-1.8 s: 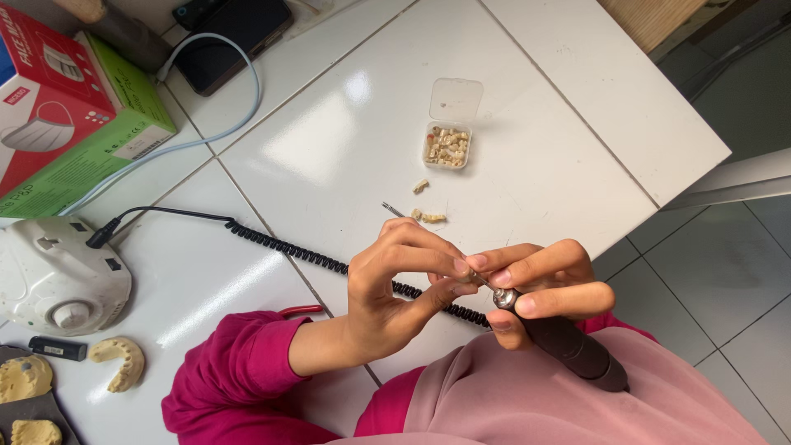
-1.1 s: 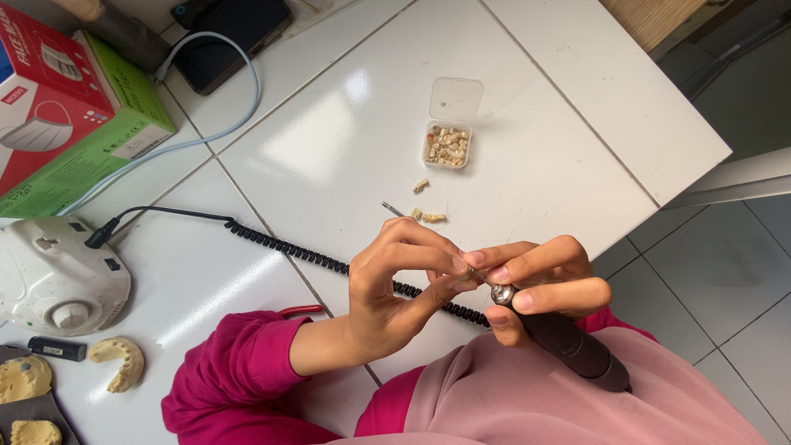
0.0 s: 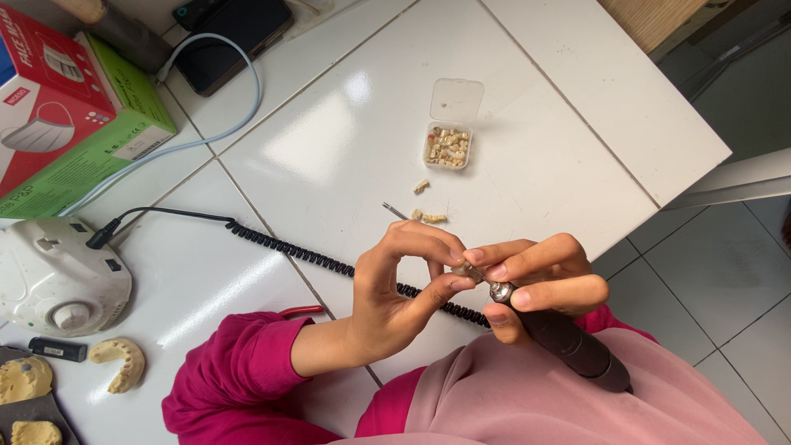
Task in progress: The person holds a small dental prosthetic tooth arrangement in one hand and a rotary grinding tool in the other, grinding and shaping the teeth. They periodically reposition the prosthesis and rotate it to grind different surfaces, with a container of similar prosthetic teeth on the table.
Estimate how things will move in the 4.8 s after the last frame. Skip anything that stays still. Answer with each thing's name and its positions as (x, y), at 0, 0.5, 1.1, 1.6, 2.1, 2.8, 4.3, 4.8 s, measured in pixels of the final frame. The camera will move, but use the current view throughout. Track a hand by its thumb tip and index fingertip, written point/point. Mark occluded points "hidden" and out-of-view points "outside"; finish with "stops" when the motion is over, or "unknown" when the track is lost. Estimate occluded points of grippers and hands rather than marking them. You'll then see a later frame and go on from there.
left hand: (466, 283)/(446, 259) (470, 281)/(447, 261) (457, 279)/(450, 255) (457, 279)/(447, 258) (458, 281)/(448, 260) (459, 281)/(447, 263) (443, 269)/(447, 256) (450, 271)/(462, 256)

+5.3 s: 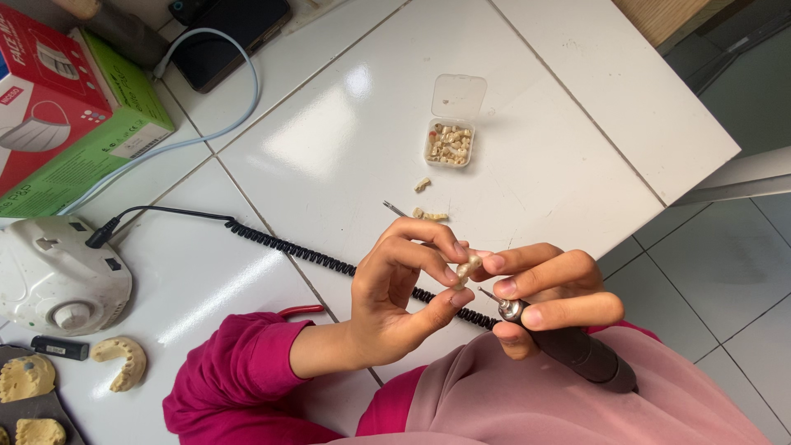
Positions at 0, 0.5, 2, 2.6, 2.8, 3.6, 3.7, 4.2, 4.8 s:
left hand: (468, 297)/(447, 275) (472, 302)/(449, 292) (465, 284)/(440, 268) (467, 286)/(443, 271) (467, 287)/(443, 274) (467, 289)/(439, 276) (465, 288)/(441, 275) (465, 285)/(441, 272) (458, 284)/(437, 261)
right hand: (496, 322)/(542, 302) (491, 330)/(539, 310) (489, 306)/(530, 292) (486, 305)/(530, 292) (486, 306)/(529, 293) (487, 311)/(527, 294) (485, 309)/(526, 293) (484, 308)/(526, 293) (499, 311)/(541, 292)

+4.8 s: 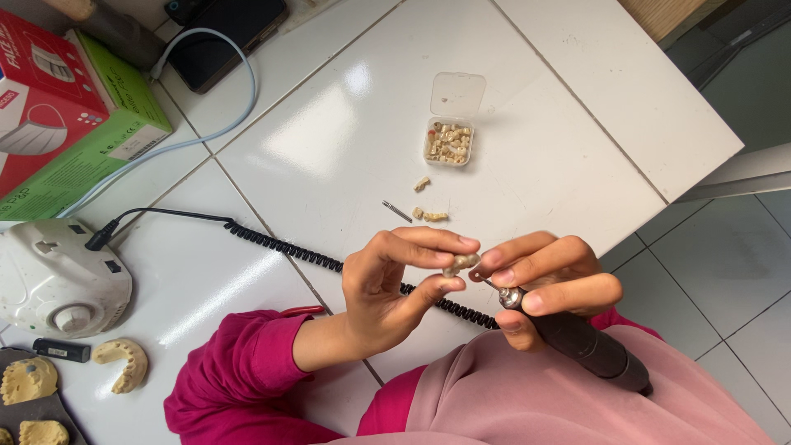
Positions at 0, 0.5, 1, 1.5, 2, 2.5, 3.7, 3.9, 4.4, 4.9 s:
small dental bridge of prosthetic teeth: (462, 263) (455, 272) (461, 275) (460, 275) (459, 276) (459, 276) (450, 237) (448, 226) (456, 202) (445, 174)
black corded rotary grinding handpiece: (576, 341) (570, 345) (566, 344) (565, 345) (565, 344) (564, 344) (560, 324) (558, 310) (559, 264) (565, 191)
left hand: (460, 282)/(438, 259) (449, 279)/(443, 257) (461, 288)/(444, 263) (461, 287)/(444, 262) (460, 287)/(444, 262) (461, 284)/(444, 262) (450, 245)/(438, 226) (448, 234)/(436, 215) (454, 212)/(443, 190) (443, 185)/(430, 166)
right hand: (500, 309)/(543, 289) (487, 310)/(530, 295) (480, 306)/(524, 295) (479, 306)/(522, 294) (478, 305)/(521, 291) (478, 307)/(520, 293) (477, 286)/(512, 271) (476, 265)/(511, 252) (475, 224)/(506, 206) (473, 185)/(486, 164)

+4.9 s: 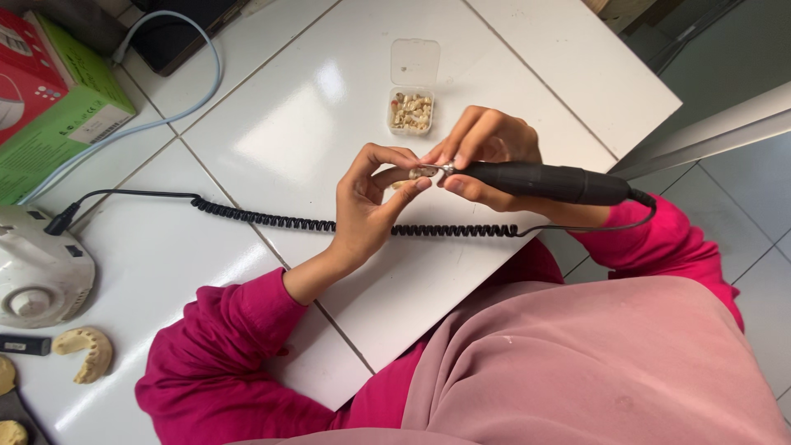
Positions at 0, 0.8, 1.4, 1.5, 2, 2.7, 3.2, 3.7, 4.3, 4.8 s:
small dental bridge of prosthetic teeth: (423, 172) (423, 174) (429, 196) (429, 200) stops
black corded rotary grinding handpiece: (538, 180) (525, 193) (536, 223) (538, 228) (537, 234) stops
left hand: (421, 183)/(408, 165) (424, 186)/(412, 170) (429, 206)/(420, 193) (431, 210)/(420, 195) stops
right hand: (450, 180)/(461, 158) (447, 185)/(461, 169) (453, 210)/(466, 197) (453, 217)/(468, 204) (451, 222)/(462, 210) (450, 226)/(463, 211) (450, 224)/(464, 209) (450, 227)/(463, 212) stops

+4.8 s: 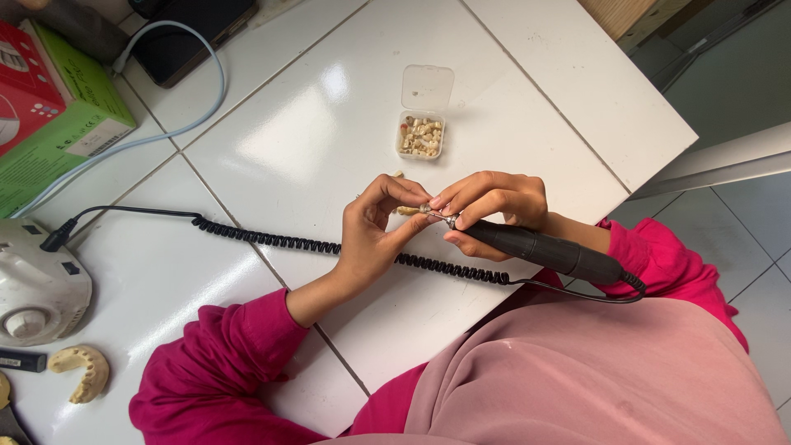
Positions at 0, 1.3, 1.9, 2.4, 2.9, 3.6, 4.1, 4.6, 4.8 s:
left hand: (432, 217)/(421, 202) (428, 218)/(416, 206) (433, 221)/(424, 215) (432, 219)/(409, 200) stops
right hand: (448, 235)/(462, 222) (460, 228)/(480, 208) (463, 230)/(482, 210) (461, 229)/(480, 207) (457, 230)/(476, 208) (459, 240)/(478, 213) (463, 252)/(479, 216) stops

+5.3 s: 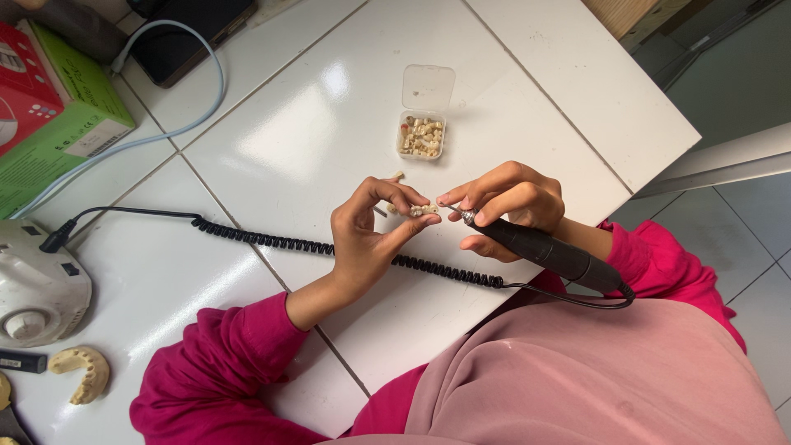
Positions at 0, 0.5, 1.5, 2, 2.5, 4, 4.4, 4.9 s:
right hand: (466, 247)/(482, 212) (460, 233)/(478, 215) (456, 229)/(474, 215) (458, 229)/(474, 213) (464, 225)/(479, 209) (459, 226)/(475, 208) stops

